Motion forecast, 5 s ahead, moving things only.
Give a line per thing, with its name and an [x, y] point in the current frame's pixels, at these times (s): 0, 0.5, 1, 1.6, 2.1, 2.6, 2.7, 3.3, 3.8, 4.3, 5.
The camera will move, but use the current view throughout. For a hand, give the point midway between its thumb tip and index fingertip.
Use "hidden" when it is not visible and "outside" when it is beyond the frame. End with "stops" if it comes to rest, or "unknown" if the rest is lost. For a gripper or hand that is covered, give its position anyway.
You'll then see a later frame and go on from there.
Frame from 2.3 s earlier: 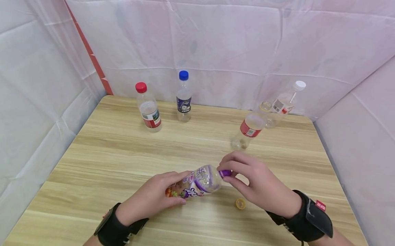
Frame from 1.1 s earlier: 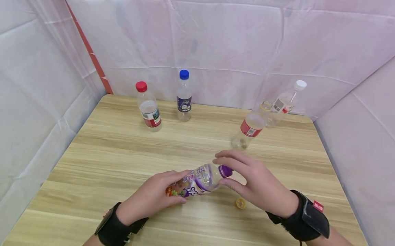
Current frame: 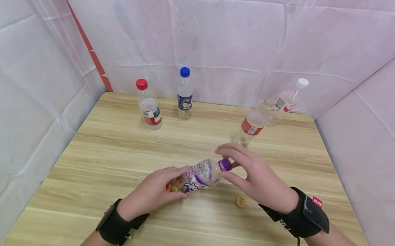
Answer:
purple and orange label juice bottle: [196, 178] [197, 177] [197, 177] [191, 167] [188, 132] [209, 116] [210, 116] [211, 123] stops
purple bottle cap: [226, 165] [226, 164] [227, 167] [243, 162] [238, 170] [211, 192] [207, 197] [204, 197] stops
left hand: [195, 184] [196, 184] [196, 184] [191, 172] [192, 135] [213, 118] [214, 118] [216, 124] [218, 129] [206, 124] [187, 96]
right hand: [224, 166] [226, 167] [228, 172] [246, 168] [244, 174] [213, 198] [209, 203] [205, 201] [205, 202] [207, 202] [218, 192]

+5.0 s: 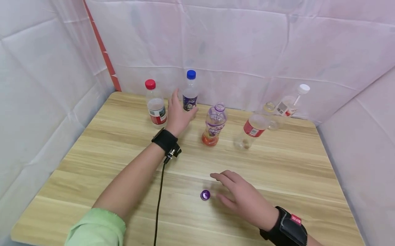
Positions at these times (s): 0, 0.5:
right hand: [219, 189] [232, 192]

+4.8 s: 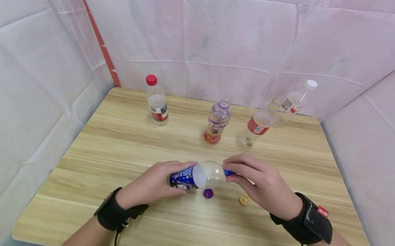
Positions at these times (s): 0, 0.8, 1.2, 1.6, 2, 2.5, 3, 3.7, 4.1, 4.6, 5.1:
blue bottle cap: [230, 173] [230, 164] [229, 170] [229, 168] [230, 166] [229, 171] [229, 167] [228, 169] [229, 169] [229, 168] [229, 171]
right hand: [232, 177] [230, 168] [228, 174] [228, 171] [230, 169] [228, 175] [229, 163] [229, 175] [225, 173] [228, 172] [228, 176]

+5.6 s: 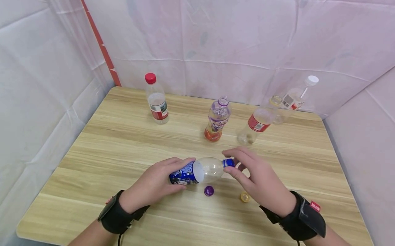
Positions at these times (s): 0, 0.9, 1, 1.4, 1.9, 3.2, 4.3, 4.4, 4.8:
blue label clear bottle: [197, 171] [197, 171] [197, 171] [197, 171] [197, 171] [196, 170] [167, 97] [172, 92] [187, 90]
blue bottle cap: [228, 163] [229, 166] [229, 164] [229, 163] [229, 164] [228, 165] [225, 156] [221, 157] [197, 173]
left hand: [197, 176] [196, 175] [196, 175] [196, 175] [196, 175] [196, 174] [176, 100] [180, 95] [194, 92]
right hand: [229, 165] [226, 170] [228, 165] [232, 167] [229, 165] [230, 172] [230, 159] [226, 160] [198, 178]

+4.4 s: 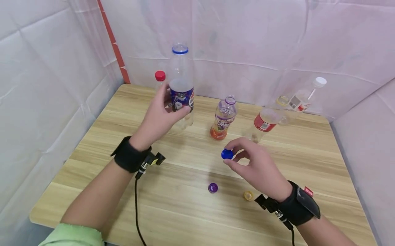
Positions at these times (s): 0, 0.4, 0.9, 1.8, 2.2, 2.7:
blue label clear bottle: [181, 90] [195, 89] [196, 95] stops
blue bottle cap: [227, 154] [203, 169] [189, 184] stops
left hand: [189, 93] [202, 91] [202, 97] stops
right hand: [232, 157] [203, 174] [191, 191] [190, 189] [199, 191] [217, 187]

